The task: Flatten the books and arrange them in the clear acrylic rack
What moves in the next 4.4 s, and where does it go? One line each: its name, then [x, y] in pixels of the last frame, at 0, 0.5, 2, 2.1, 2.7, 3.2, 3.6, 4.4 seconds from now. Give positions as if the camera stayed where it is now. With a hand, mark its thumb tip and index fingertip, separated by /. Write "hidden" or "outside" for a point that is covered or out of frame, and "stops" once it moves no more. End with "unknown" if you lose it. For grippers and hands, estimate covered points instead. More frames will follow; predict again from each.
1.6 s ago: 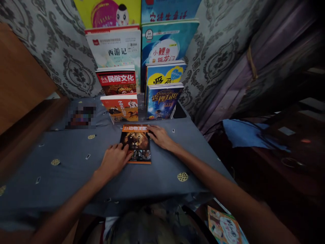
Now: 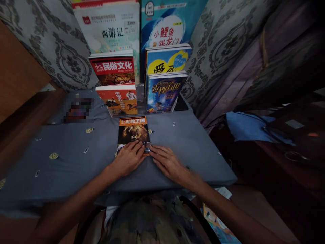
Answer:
left hand: [146, 155]/[144, 147] [147, 146]/[150, 140] [134, 153]/[135, 139] [133, 153]/[135, 139] [124, 133]/[123, 126] [123, 120]/[125, 124] [119, 120]/[125, 122] [111, 120]/[119, 121]
right hand: [153, 160]/[146, 155] [154, 161]/[147, 155] [140, 165]/[137, 150] [140, 164]/[138, 149] [148, 145]/[144, 138] [149, 144]/[145, 138] [147, 137]/[147, 128] [147, 131]/[144, 126]

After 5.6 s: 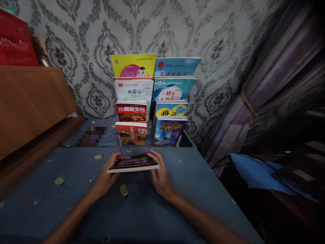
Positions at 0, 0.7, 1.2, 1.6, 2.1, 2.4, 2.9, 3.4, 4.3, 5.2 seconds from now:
orange and black animal book with lion cover: [134, 163] [128, 138] [132, 132] stops
left hand: [123, 168]/[123, 157] [121, 139]/[121, 135] [120, 131]/[121, 128] [121, 132]/[122, 131] [122, 133]/[122, 133] [122, 133]/[121, 135] [123, 133]/[122, 133] [121, 133]/[120, 132] [121, 134]/[121, 131] [120, 131]/[120, 132]
right hand: [151, 165]/[146, 155] [146, 140]/[140, 133] [147, 131]/[142, 127] [147, 132]/[142, 127] [146, 133]/[141, 128] [146, 133]/[142, 129] [146, 135]/[142, 132] [145, 133]/[141, 127] [142, 139]/[142, 129] [143, 138]/[143, 129]

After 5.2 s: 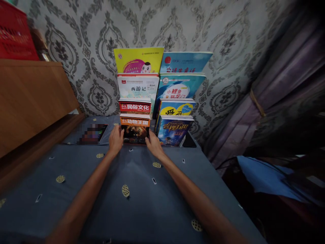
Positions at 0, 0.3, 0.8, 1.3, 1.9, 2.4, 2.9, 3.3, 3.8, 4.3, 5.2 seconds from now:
red and black landmarks book with Great Wall cover: [93, 134] [93, 134] [93, 134] [93, 134] [91, 136] [92, 134] [98, 149] [103, 162] [133, 174] [148, 173] [144, 170]
left hand: [122, 130]/[123, 131] [123, 130]/[122, 129] [123, 130]/[122, 129] [123, 132]/[123, 127] [102, 140]/[97, 137] [106, 138]/[104, 134] unknown
right hand: [146, 138]/[146, 128] [146, 137]/[146, 128] [146, 137]/[146, 128] [146, 138]/[146, 129] [147, 156]/[144, 146] [147, 166]/[142, 158] [145, 165]/[141, 159] [145, 165]/[140, 159] [133, 182]/[125, 177] [132, 180]/[126, 173] [155, 167]/[156, 156]

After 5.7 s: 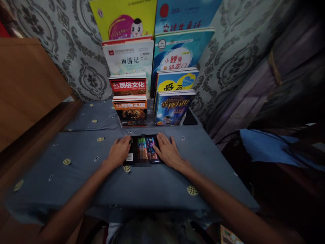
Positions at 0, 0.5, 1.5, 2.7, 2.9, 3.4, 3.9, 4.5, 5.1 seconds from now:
red and black landmarks book with Great Wall cover: [143, 150] [143, 150] [144, 150] [146, 151] [142, 153] [141, 186] [138, 155] [141, 157] [143, 156]
left hand: [129, 144]/[133, 138] [120, 144]/[126, 136] [127, 147]/[127, 137] [158, 170]/[159, 152] [152, 173]/[149, 150] [138, 207]/[148, 186] [118, 142]/[125, 138] [129, 146]/[132, 137] [130, 146]/[132, 137]
right hand: [154, 145]/[155, 135] [137, 147]/[134, 141] [143, 170]/[138, 156] [159, 139]/[154, 134] [158, 145]/[154, 140] [171, 204]/[162, 190] [155, 171]/[151, 173] [142, 153]/[138, 149] [136, 148]/[137, 136]

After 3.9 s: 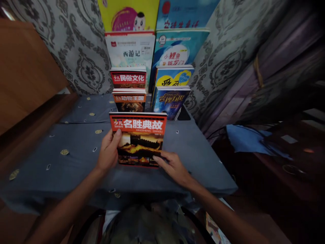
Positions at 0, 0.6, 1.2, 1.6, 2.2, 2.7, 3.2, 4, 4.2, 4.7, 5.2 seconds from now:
left hand: [121, 129]/[126, 127] [128, 137]/[131, 129] [128, 137]/[130, 129] [129, 136]/[131, 130] [148, 137]/[154, 134] [149, 151]/[158, 148] [150, 168]/[161, 164] [133, 177]/[143, 167] [124, 176]/[134, 166] [122, 175]/[126, 175] [123, 172]/[131, 166]
right hand: [153, 156]/[149, 159] [140, 142]/[137, 139] [134, 139]/[136, 129] [152, 126]/[147, 123] [155, 123]/[148, 121] [154, 123]/[148, 122] [154, 123]/[147, 122] [151, 127]/[146, 124] [148, 130]/[145, 126] [114, 166]/[113, 151] [142, 159]/[140, 149]

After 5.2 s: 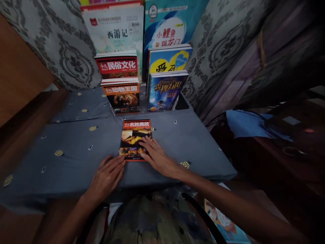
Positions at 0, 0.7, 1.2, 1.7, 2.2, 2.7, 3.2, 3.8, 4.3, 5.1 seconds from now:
red and black landmarks book with Great Wall cover: [136, 140] [135, 139] [126, 137] [124, 134] [124, 134] [124, 134] [126, 138] stops
left hand: [121, 168]/[129, 162] [129, 129]/[131, 127] [141, 129]/[138, 126] [141, 136]/[140, 134] [142, 134]/[140, 134] [139, 136]/[138, 133] [126, 141]/[125, 135] [134, 156]/[135, 148] [129, 154]/[135, 148] [136, 145]/[141, 140]
right hand: [139, 154]/[137, 144] [140, 157]/[136, 147] [123, 171]/[117, 160] [155, 121]/[150, 118] [158, 120]/[153, 116] [150, 129]/[145, 127] [143, 126]/[140, 125] [138, 125]/[134, 123] [142, 131]/[136, 132] [145, 160]/[139, 159]

